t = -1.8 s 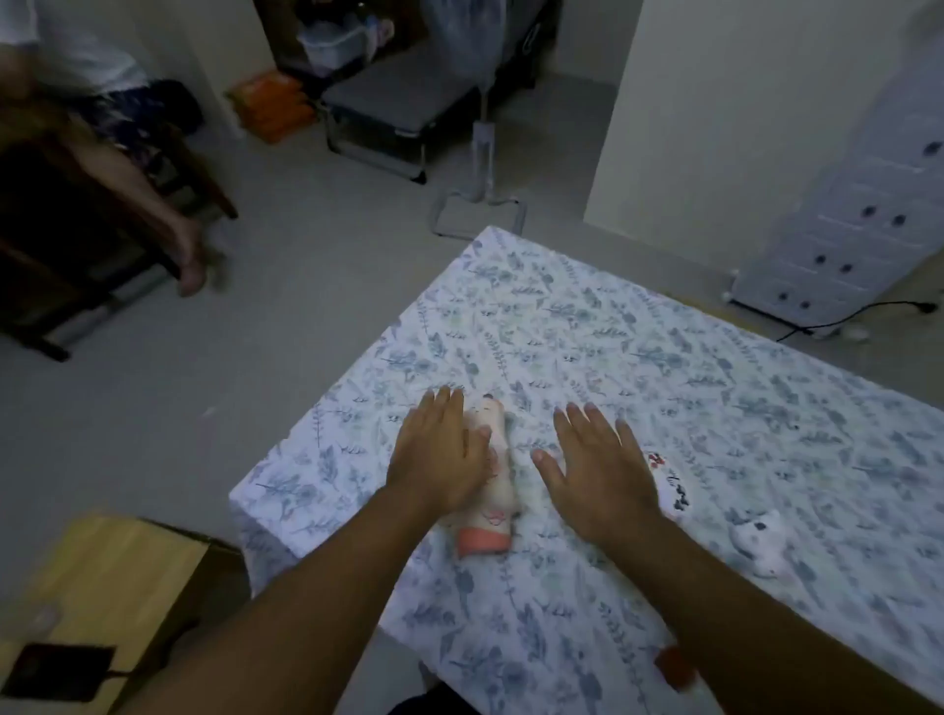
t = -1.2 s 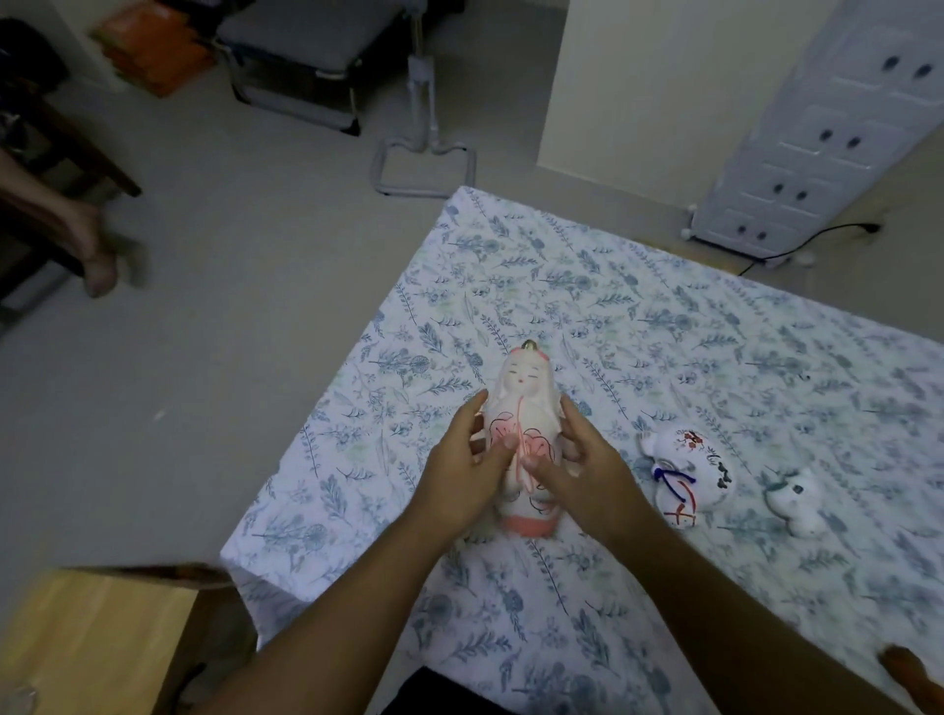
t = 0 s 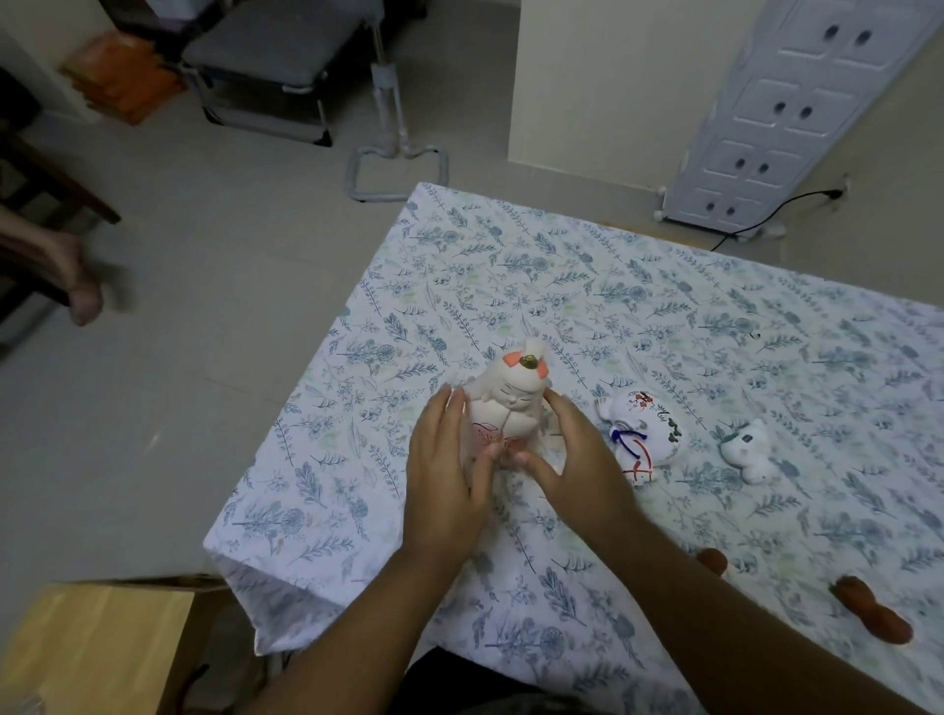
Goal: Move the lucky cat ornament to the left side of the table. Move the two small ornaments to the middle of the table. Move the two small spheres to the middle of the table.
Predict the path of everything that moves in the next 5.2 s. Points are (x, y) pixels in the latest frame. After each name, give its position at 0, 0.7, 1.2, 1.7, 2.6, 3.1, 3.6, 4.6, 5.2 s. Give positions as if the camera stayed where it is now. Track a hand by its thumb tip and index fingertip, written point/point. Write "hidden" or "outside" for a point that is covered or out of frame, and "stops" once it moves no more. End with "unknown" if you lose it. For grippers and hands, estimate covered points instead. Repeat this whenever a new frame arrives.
white ornament with blue ribbon: (642, 432) (647, 425) (652, 407) (651, 413) (639, 410) stops
small white ceramic ornament: (748, 450) (746, 448) (717, 437) (692, 434) (701, 433) stops
small brown rounded figurine: (712, 562) (712, 562) (712, 562) (712, 562) (712, 562) (716, 559) (689, 534) (691, 544) hidden
small brown rounded figurine: (872, 609) hidden hidden hidden hidden (855, 587) (743, 557) (734, 558) hidden
left hand: (492, 442)/(458, 389) (664, 436)/(606, 396) (666, 429)/(646, 370) (665, 442)/(649, 393) (756, 565)/(724, 503) (736, 583)/(732, 556) (692, 559)/(693, 536) (675, 569)/(681, 555) (545, 482)/(509, 428)
right hand: (512, 454)/(532, 391) (735, 460)/(770, 427) (714, 460)/(721, 409) (688, 459)/(689, 408) (827, 567)/(854, 517) (812, 596)/(820, 565) (737, 562)/(709, 540) (720, 579)/(708, 535) (588, 492)/(606, 430)

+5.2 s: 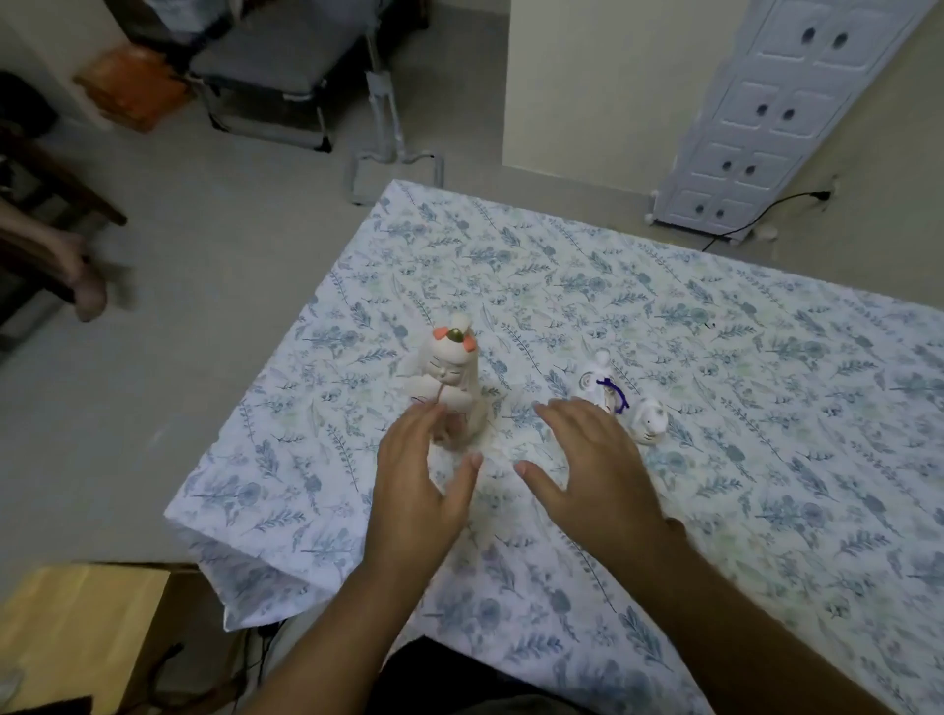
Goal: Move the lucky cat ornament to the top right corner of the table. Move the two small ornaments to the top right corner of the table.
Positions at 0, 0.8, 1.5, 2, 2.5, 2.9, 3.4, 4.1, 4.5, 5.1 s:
tall cream lucky cat figurine: (448, 383) (525, 361) outside outside outside outside stops
white ornament with blue ribbon: (602, 388) (602, 388) (602, 388) (602, 388) (602, 388) (602, 388) (602, 388) (603, 398) (742, 428) outside
small white ceramic ornament: (649, 422) (649, 422) (649, 422) (649, 422) (649, 422) (649, 422) (650, 423) (651, 426) (806, 481) outside
left hand: (476, 453)/(444, 402) (525, 397)/(501, 322) outside outside outside outside (791, 413)/(762, 356) (626, 428)/(620, 369) (766, 458)/(778, 388) outside
right hand: (520, 465)/(542, 408) (506, 408)/(551, 340) outside outside outside outside (819, 469)/(850, 428) (643, 449)/(657, 401) (788, 496)/(828, 462) outside

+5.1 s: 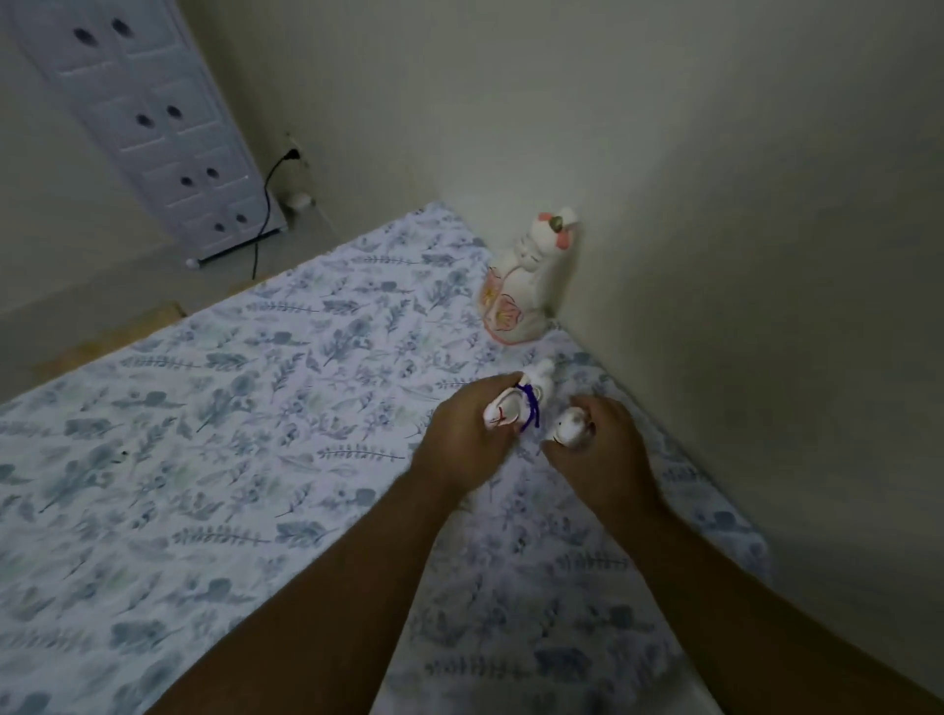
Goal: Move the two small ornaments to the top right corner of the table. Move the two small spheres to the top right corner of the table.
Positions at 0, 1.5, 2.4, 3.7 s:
white ornament with blue ribbon: (521, 400) (540, 376) stops
small brown rounded figurine: hidden hidden outside (618, 470)
small brown rounded figurine: hidden hidden outside (688, 515)
left hand: (508, 415)/(517, 385) (444, 483)/(404, 421) outside (641, 490)/(642, 463)
right hand: (544, 446)/(568, 407) (485, 496)/(519, 429) outside (667, 516)/(674, 517)

